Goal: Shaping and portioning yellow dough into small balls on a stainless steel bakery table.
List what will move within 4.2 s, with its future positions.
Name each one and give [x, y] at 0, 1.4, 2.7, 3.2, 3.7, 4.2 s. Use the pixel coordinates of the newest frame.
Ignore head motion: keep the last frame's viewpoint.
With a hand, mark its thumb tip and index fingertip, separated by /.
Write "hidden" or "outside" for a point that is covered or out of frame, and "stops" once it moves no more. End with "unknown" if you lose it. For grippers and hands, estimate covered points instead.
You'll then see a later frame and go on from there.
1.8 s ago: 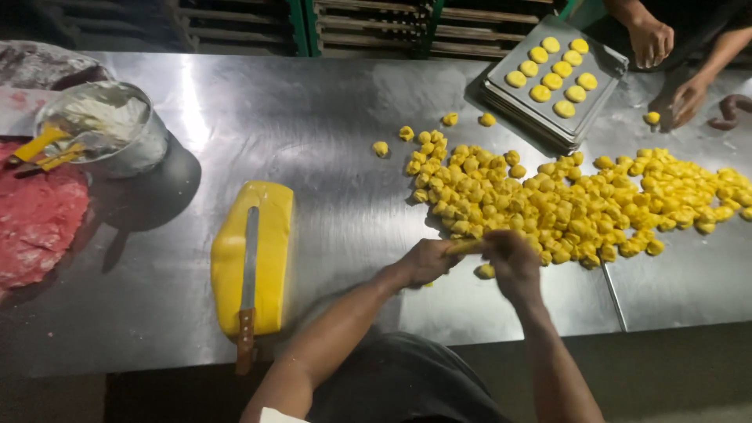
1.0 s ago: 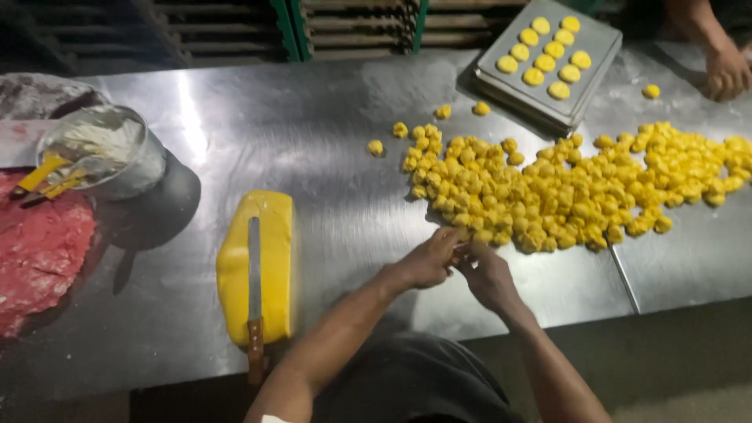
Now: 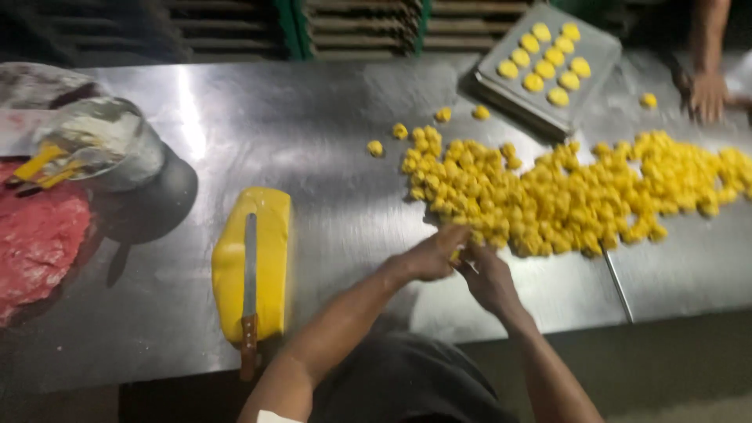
short piece of yellow dough: [456, 253] [452, 239] [326, 242] [367, 253] [418, 267] [461, 265]
left hand: [451, 263]/[462, 227] [465, 257]/[454, 261] [380, 235]/[361, 202] [333, 308]/[342, 286] [419, 276]/[404, 277] [456, 273]/[449, 276]
right hand: [458, 264]/[465, 248] [471, 239]/[465, 235] [412, 311]/[410, 290] [359, 303]/[360, 294] [424, 272]/[429, 264] [466, 259]/[460, 271]

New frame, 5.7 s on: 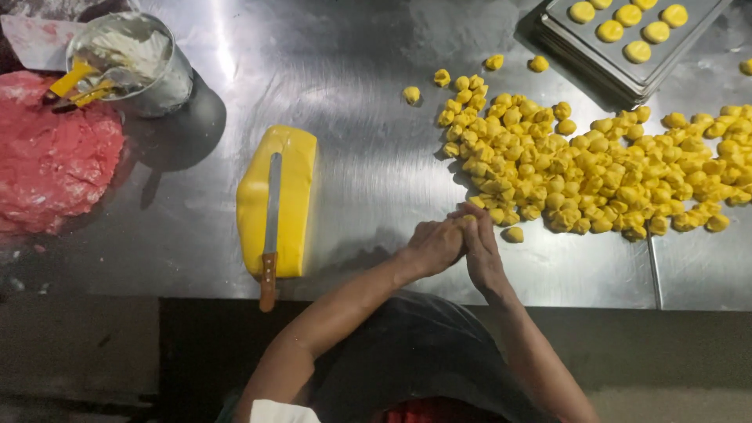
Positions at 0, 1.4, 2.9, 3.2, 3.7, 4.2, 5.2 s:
knife with wooden handle: [271, 233] [271, 233] [271, 233] [250, 229] [245, 219] [273, 174] [272, 299]
short piece of yellow dough: [466, 220] [339, 252] [338, 245] [301, 212] hidden hidden hidden
left hand: [466, 240]/[459, 232] [351, 248]/[337, 256] [324, 257]/[321, 256] [243, 275]/[226, 274] [222, 261]/[210, 246] [263, 202]/[245, 165] [275, 351]/[260, 309]
right hand: [469, 219]/[461, 209] [502, 165]/[512, 164] [343, 247]/[339, 241] [304, 214]/[302, 209] [296, 223]/[297, 205] [271, 140]/[278, 123] [277, 150]/[283, 136]

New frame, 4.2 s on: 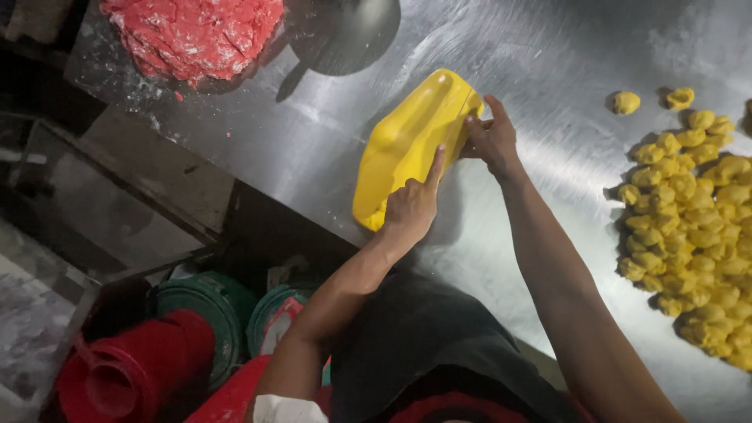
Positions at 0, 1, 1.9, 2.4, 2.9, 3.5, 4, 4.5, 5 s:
knife with wooden handle: [442, 150] [373, 258] [421, 190] [320, 48] [428, 142] [420, 157] [349, 284] [418, 215] [418, 175]
thick yellow dough strip: hidden [430, 166] [503, 222] [486, 38] [442, 49] stops
yellow dough strip with knobbed end: hidden hidden hidden hidden hidden [442, 141] [442, 188] [492, 254] [552, 99]
left hand: [430, 193]/[436, 149] [366, 325]/[370, 284] [416, 262]/[412, 247] [341, 124]/[329, 98] [404, 192]/[416, 147] [401, 195]/[410, 161] [327, 360]/[338, 318] [389, 266]/[400, 244] [421, 221]/[418, 179]
right hand: [469, 122]/[484, 100] [471, 138]/[486, 125] [577, 228]/[601, 210] [611, 0]/outside [449, 124]/[459, 103] [457, 120]/[468, 113] [528, 198]/[551, 181] [574, 254]/[592, 245] [543, 120]/[551, 113]

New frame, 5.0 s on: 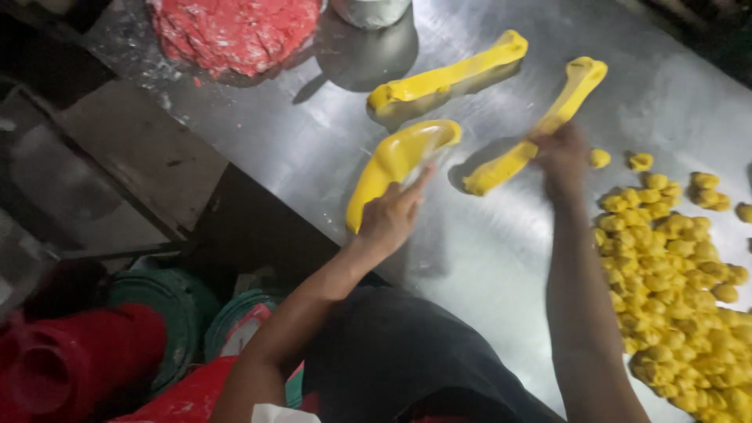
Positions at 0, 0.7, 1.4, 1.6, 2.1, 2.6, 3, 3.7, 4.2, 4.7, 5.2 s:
knife with wooden handle: [418, 175] [417, 144] [339, 231] [311, 253] [316, 129] [310, 99] stops
long yellow dough rope: hidden hidden [417, 163] [418, 164] [405, 176] [412, 157] [427, 216] [577, 344] [577, 328] [554, 318] [540, 300]
left hand: [422, 202]/[427, 160] [392, 166]/[410, 129] [307, 258]/[332, 224] [272, 291]/[294, 255] [295, 162]/[306, 132] [360, 111]/[358, 89] [384, 211]/[397, 178] [487, 303]/[523, 288] [492, 285]/[502, 279] [463, 289]/[472, 259] [477, 258]/[488, 222]
right hand: [538, 135]/[545, 130] [441, 114]/[454, 104] [464, 121]/[473, 121] [465, 121]/[476, 117] [457, 153]/[455, 112] [445, 153]/[457, 141] [462, 258]/[463, 239] [628, 406]/[630, 385] [530, 314]/[539, 291] [491, 314]/[528, 294] [521, 263]/[564, 248]

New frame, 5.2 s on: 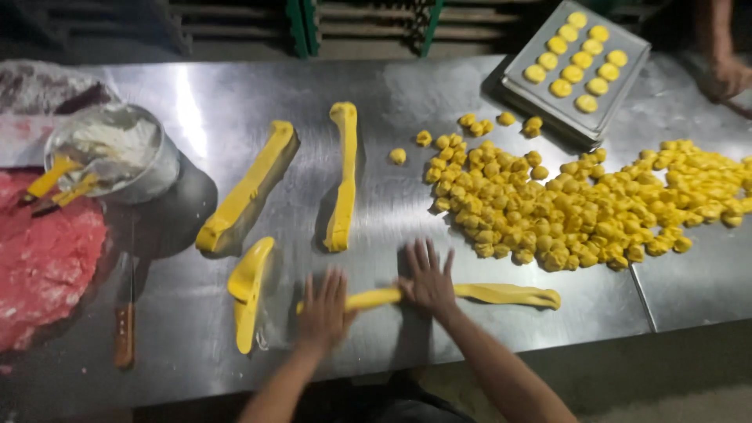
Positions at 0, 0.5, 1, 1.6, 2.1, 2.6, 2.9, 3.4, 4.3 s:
long yellow dough rope: [428, 293] [426, 304] [444, 299] [450, 288] [478, 274] [478, 292] [482, 281] [466, 286] [471, 301]
left hand: [359, 305]/[342, 272] [367, 334]/[348, 299] [436, 340]/[422, 298] [439, 317]/[421, 281] [477, 270]/[439, 245] [483, 331]/[449, 299] [500, 270]/[477, 239] [515, 287]/[507, 278] [536, 292]/[543, 260]
right hand: [395, 278]/[411, 242] [471, 258]/[494, 243] [496, 330]/[512, 306] [523, 289]/[549, 261] [572, 246]/[604, 216] [568, 300]/[588, 271] [584, 238]/[612, 209] [589, 274]/[616, 249] [569, 281]/[581, 267]

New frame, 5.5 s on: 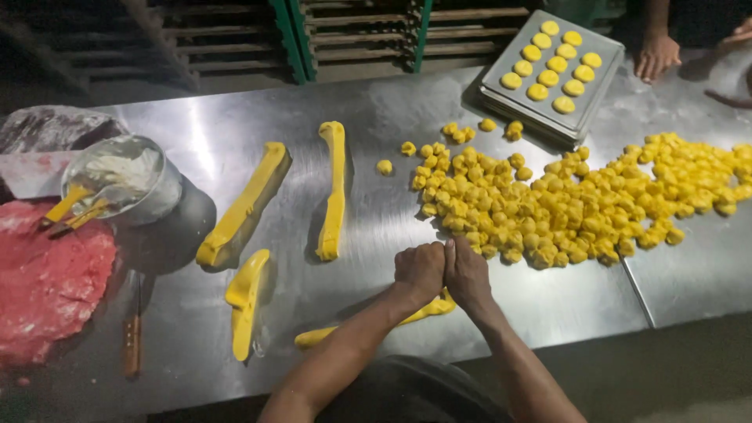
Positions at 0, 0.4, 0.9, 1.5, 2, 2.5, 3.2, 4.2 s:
long yellow dough rope: [425, 309] [434, 312] [427, 314] [409, 314] [414, 322] [414, 327] [403, 320] [402, 325]
left hand: [445, 264]/[441, 263] [411, 254]/[407, 256] [439, 263]/[433, 265] [394, 252]/[392, 253] [407, 267]/[405, 263] [401, 266]/[397, 266] [427, 277]/[417, 276] [428, 286]/[423, 288]
right hand: [449, 244]/[452, 245] [439, 275]/[439, 286] [442, 251]/[443, 244] [406, 263]/[408, 278] [408, 257]/[409, 246] [417, 259]/[413, 270] [419, 252]/[416, 245] [429, 266]/[430, 257]

